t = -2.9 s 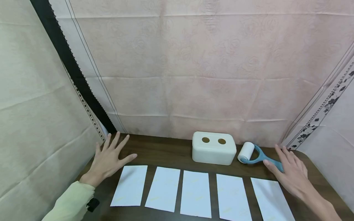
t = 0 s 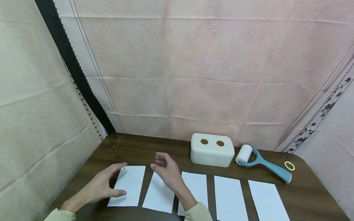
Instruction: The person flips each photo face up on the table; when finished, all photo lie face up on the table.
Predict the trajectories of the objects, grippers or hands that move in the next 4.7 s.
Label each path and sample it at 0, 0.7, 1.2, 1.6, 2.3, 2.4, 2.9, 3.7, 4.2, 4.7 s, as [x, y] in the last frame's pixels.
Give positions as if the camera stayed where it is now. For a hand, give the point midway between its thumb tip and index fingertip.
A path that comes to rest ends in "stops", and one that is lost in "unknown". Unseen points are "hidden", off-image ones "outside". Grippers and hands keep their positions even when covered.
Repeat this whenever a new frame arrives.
sunset road photo: [128, 185] [128, 185] [128, 185] [128, 184] [128, 184] [127, 184] [126, 185] [126, 183] [123, 174] [127, 169]
autumn forest photo: [159, 192] [159, 192] [159, 192] [160, 192] [165, 181] stops
left hand: [126, 178] [127, 189] [127, 189] [127, 189] [125, 192] [126, 189] [132, 175] [129, 174] [118, 164] [115, 163]
right hand: [152, 159] [143, 168] [144, 173] [141, 177] [139, 178] [138, 179] [135, 179] [133, 179] [130, 176] [139, 168]

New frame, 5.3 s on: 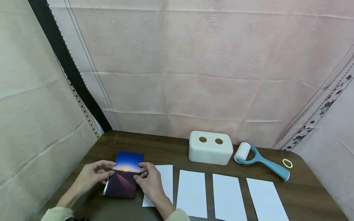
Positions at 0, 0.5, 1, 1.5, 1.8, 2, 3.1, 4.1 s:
sunset road photo: [124, 174] [125, 178] [124, 180] [124, 181] [123, 182] [123, 183] [123, 179] [123, 179]
left hand: [113, 169] [115, 173] [116, 176] [116, 178] [116, 179] [115, 179] [129, 169] [156, 186]
right hand: [134, 172] [134, 175] [133, 178] [131, 180] [129, 182] [129, 183] [143, 170] [167, 168]

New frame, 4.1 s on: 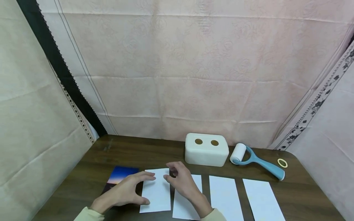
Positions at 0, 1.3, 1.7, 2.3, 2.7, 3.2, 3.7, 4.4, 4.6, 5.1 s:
autumn forest photo: [157, 190] [157, 190] [155, 187] [155, 187] [155, 187] [154, 187] [151, 188] [148, 191] stops
left hand: [153, 190] [152, 199] [152, 197] [152, 196] [151, 200] [151, 198] [155, 185] [157, 181] [156, 182] [153, 180]
right hand: [164, 171] [164, 177] [165, 177] [167, 180] [167, 178] [166, 180] [162, 180] [157, 181] stops

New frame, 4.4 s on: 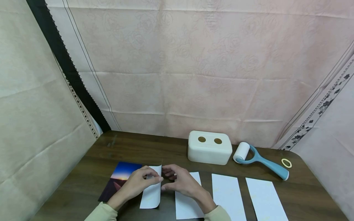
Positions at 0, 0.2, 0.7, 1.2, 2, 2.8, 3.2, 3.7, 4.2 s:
autumn forest photo: [153, 187] [152, 187] [153, 187] [152, 183] [153, 177] [153, 182] [153, 184] [151, 186] [151, 187]
left hand: [160, 178] [159, 178] [156, 176] [150, 168] [146, 164] [145, 176] [144, 178] stops

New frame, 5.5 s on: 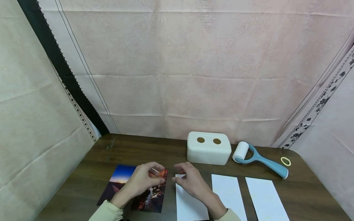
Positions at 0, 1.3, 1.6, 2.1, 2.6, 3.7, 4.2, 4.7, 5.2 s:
left hand: [163, 175] [189, 205] [189, 208] [188, 208] [188, 208] [189, 206] [189, 209] [189, 195] [190, 187]
right hand: [172, 174] [200, 181] [200, 181] [200, 180] [202, 183] [204, 185] [202, 187] [197, 187] [191, 188]

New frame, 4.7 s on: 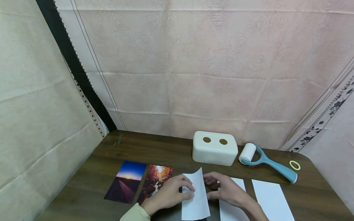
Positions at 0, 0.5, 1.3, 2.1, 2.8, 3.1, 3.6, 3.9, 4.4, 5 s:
pink photo of silhouetted people: [196, 195] [191, 196] [190, 189] [191, 180] [192, 183] [192, 184] [192, 188] [192, 190] stops
left hand: [193, 194] [195, 186] [188, 180] [184, 174] [181, 171] [182, 176] [182, 181] [181, 183] [181, 185] [181, 186]
right hand: [202, 187] [196, 187] [194, 183] [201, 178] [201, 179] [200, 180] [200, 185] [199, 188] [198, 190] [198, 190]

